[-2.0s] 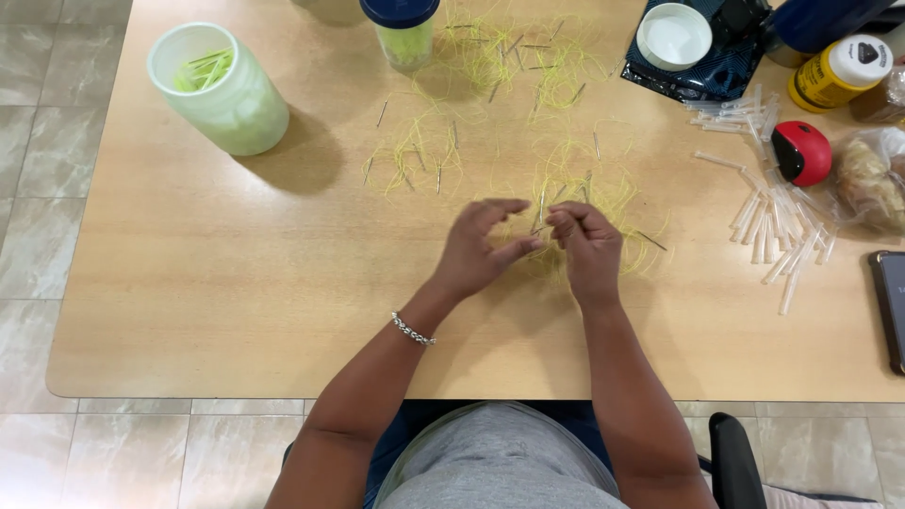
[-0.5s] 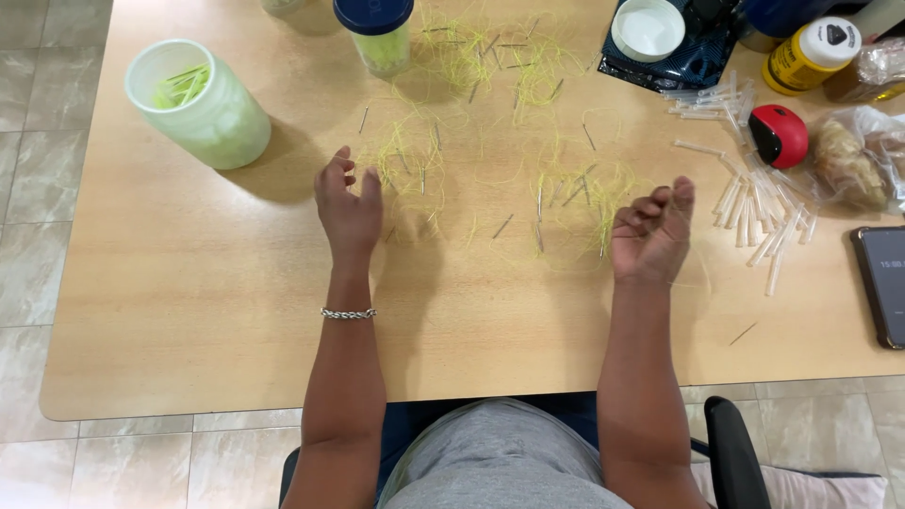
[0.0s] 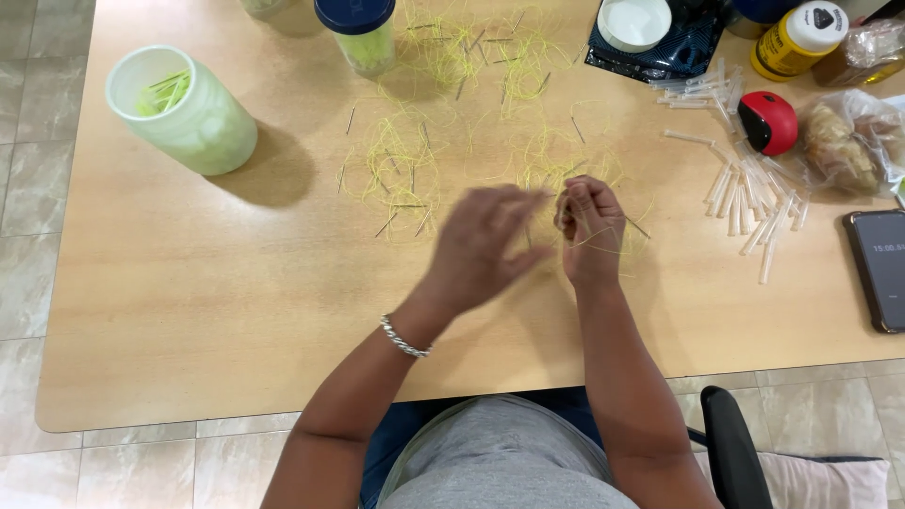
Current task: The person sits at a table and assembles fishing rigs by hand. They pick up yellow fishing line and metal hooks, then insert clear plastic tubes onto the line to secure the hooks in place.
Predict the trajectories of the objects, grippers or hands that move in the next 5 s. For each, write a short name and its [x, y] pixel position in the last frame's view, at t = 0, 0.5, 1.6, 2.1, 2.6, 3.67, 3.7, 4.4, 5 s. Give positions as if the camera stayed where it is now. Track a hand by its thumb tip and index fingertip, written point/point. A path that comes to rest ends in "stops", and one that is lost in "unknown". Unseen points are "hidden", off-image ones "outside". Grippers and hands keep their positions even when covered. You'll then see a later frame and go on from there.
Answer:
yellow fishing line with metal hook: [583, 226] [528, 184] [457, 128] [722, 192] [718, 206] [529, 349] [526, 320] [428, 238] [488, 192]
left hand: [548, 247]/[546, 198] [494, 148]/[497, 149] [397, 118]/[398, 115] [325, 106]/[331, 112] [376, 189]/[351, 163] [522, 203]/[535, 199] [504, 189]/[518, 183] [433, 210]/[453, 193] [476, 193]/[495, 155]
right hand: [579, 184]/[572, 183] [548, 194]/[540, 192] [526, 121]/[511, 148] [883, 116]/[851, 126] [798, 126]/[758, 148] [580, 468]/[583, 467] [588, 458]/[588, 459] [546, 188]/[546, 182] [697, 143]/[710, 140]

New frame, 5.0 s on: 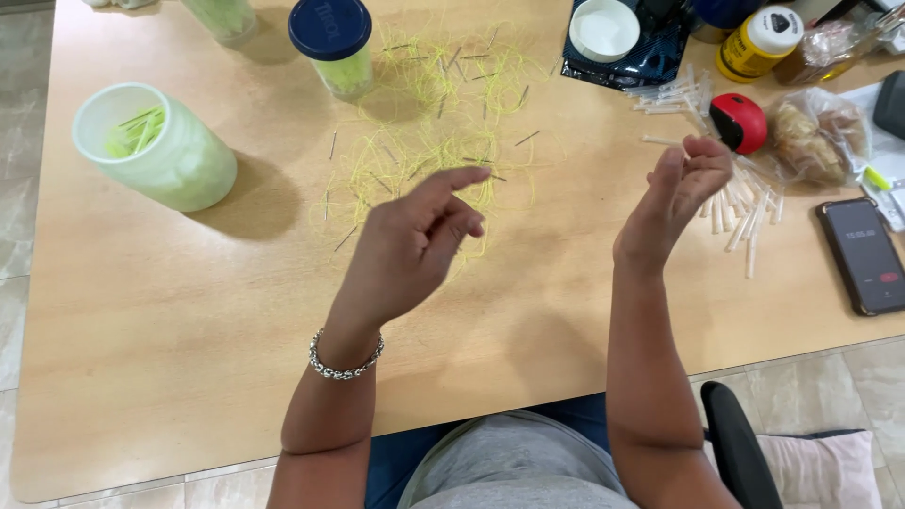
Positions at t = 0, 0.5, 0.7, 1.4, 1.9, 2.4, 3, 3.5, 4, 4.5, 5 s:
yellow fishing line with metal hook: [478, 212] [502, 225] [495, 253] [477, 270] [488, 254] [468, 229] [484, 222] [406, 185] [474, 233] [485, 243] [480, 241]
left hand: [468, 216]/[485, 177] [496, 232]/[506, 211] [490, 247]/[504, 232] [487, 256]/[497, 254] [489, 265]/[501, 247] [463, 234]/[466, 205] [461, 230]/[479, 217] [380, 210]/[402, 184] [479, 244]/[480, 216] [485, 259]/[492, 233] [480, 259]/[487, 224]
right hand: [677, 153]/[688, 149] [518, 209]/[522, 205] [528, 195]/[530, 193] [488, 228]/[482, 213] [489, 227]/[485, 224] [479, 229]/[478, 223] [508, 221]/[508, 235] [817, 198]/[809, 186] [542, 200]/[530, 171] [503, 226]/[500, 222] [489, 232]/[486, 225]

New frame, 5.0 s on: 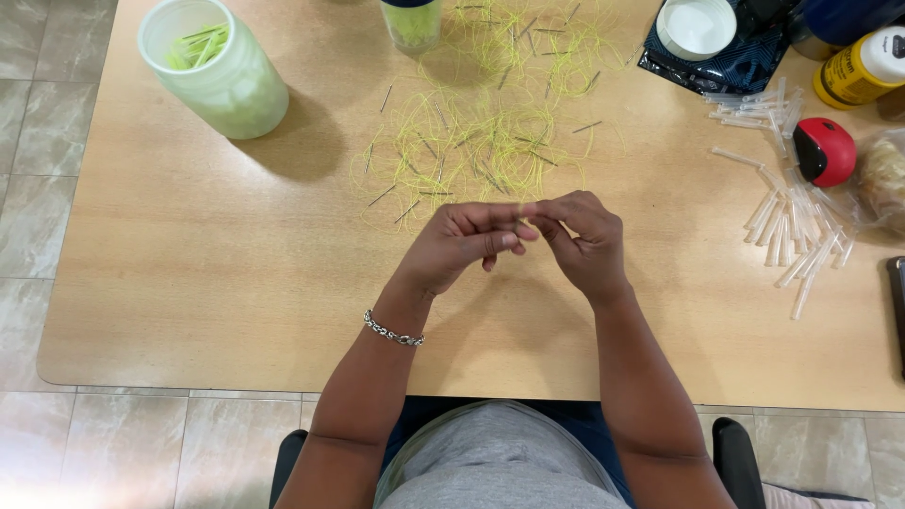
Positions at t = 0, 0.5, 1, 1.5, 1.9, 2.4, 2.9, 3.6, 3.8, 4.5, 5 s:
yellow fishing line with metal hook: [519, 223] [499, 196] [473, 166] [465, 173] [525, 233] [531, 246] [500, 200] [520, 196] [497, 187] [526, 239] [527, 237]
left hand: [516, 242]/[530, 207] [501, 208]/[501, 173] [460, 176]/[474, 156] [474, 189]/[470, 157] [524, 252]/[536, 226] [524, 265]/[542, 238] [507, 219]/[508, 179] [496, 216]/[520, 198] [480, 202]/[500, 185] [522, 254]/[538, 230] [519, 261]/[538, 229]
right hand: [531, 216]/[529, 208] [521, 228]/[512, 233] [791, 210]/[765, 227] [827, 187]/[801, 158] [544, 216]/[523, 198] [546, 219]/[542, 213] [511, 232]/[506, 231] [592, 204]/[587, 208] [763, 187]/[748, 217] [543, 222]/[521, 211] [542, 219]/[540, 210]

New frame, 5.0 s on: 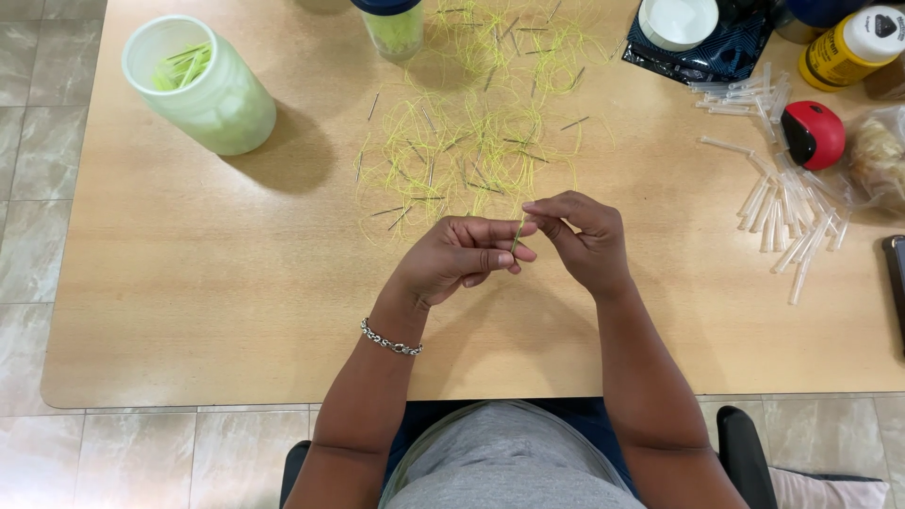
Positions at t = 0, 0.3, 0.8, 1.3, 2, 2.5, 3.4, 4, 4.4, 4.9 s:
yellow fishing line with metal hook: [518, 238] [499, 214] [510, 203] [494, 201] [515, 230] [501, 204] [481, 190] [517, 231] stops
left hand: [511, 262]/[528, 229] [501, 237]/[506, 196] [511, 218]/[509, 220] [499, 219]/[505, 210] [512, 249]/[526, 221] [509, 225]/[505, 184] [485, 207]/[485, 176] [512, 246]/[524, 226] [501, 235]/[517, 220] [506, 243]/[521, 230]
right hand: [532, 218]/[529, 210] [510, 227]/[506, 219] [531, 224]/[524, 227] [736, 174]/[747, 133] [520, 218]/[517, 209] [506, 230]/[500, 228] [619, 195]/[599, 191] [526, 214]/[524, 213] [515, 228]/[518, 226] [513, 242]/[517, 239]

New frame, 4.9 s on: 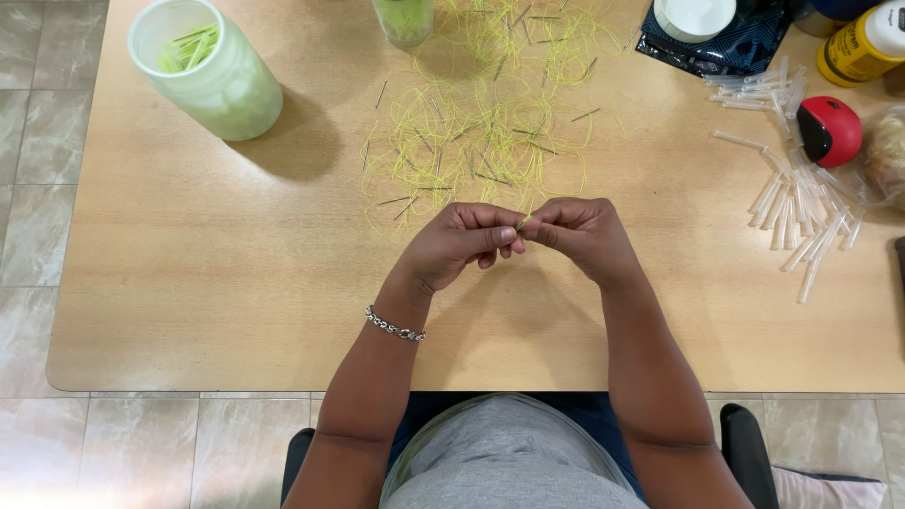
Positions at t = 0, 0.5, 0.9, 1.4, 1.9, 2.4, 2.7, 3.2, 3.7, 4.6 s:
yellow fishing line with metal hook: [523, 222] [524, 210] [517, 207] [516, 209] [495, 239] [513, 255] [524, 238] [517, 238] [606, 184] [861, 164]
left hand: [513, 234]/[529, 221] [515, 213]/[515, 204] [518, 212]/[515, 218] [517, 225]/[511, 213] [506, 255]/[511, 177] [509, 264]/[522, 194] [533, 245]/[518, 194] [511, 241]/[504, 196] [596, 184]/[582, 150] [714, 139]/[732, 125]
right hand: [520, 233]/[524, 230] [527, 217]/[532, 218] [514, 216]/[521, 220] [511, 215]/[517, 217] [511, 266]/[498, 242] [519, 278]/[514, 268] [541, 241]/[527, 241] [537, 243]/[526, 242] [631, 185]/[625, 183] [862, 169]/[860, 164]

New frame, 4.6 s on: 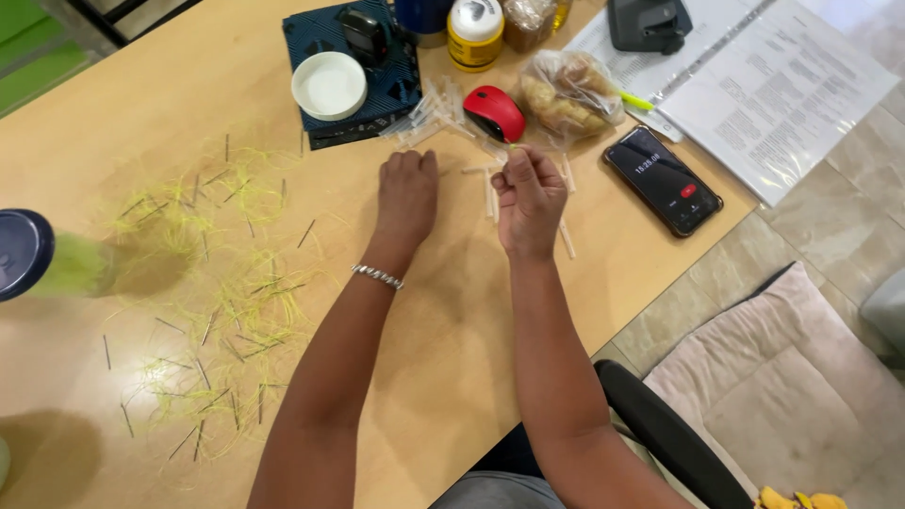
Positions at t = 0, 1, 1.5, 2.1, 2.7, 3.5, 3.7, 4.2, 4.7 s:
yellow fishing line with metal hook: [513, 148] [301, 351] [294, 385] [289, 399] [286, 400] [294, 388] [293, 390] [289, 400] [298, 407]
clear plastic tube: hidden [278, 386] [277, 399] [282, 405] [281, 403] [289, 391] [291, 393] [287, 401] [295, 409]
left hand: [426, 176]/[430, 156] [277, 400]/[275, 375] [277, 408]/[277, 391] [280, 412]/[281, 398] [283, 404]/[286, 393] [283, 401]/[282, 387] [292, 401]/[285, 387] [282, 404]/[289, 399] [303, 405]/[314, 403]
right hand: [516, 152]/[514, 147] [305, 347]/[308, 346] [301, 379]/[299, 379] [296, 390]/[293, 392] [287, 399]/[280, 403] [303, 384]/[291, 375] [299, 386]/[293, 381] [300, 398]/[285, 385] [296, 418]/[284, 413]

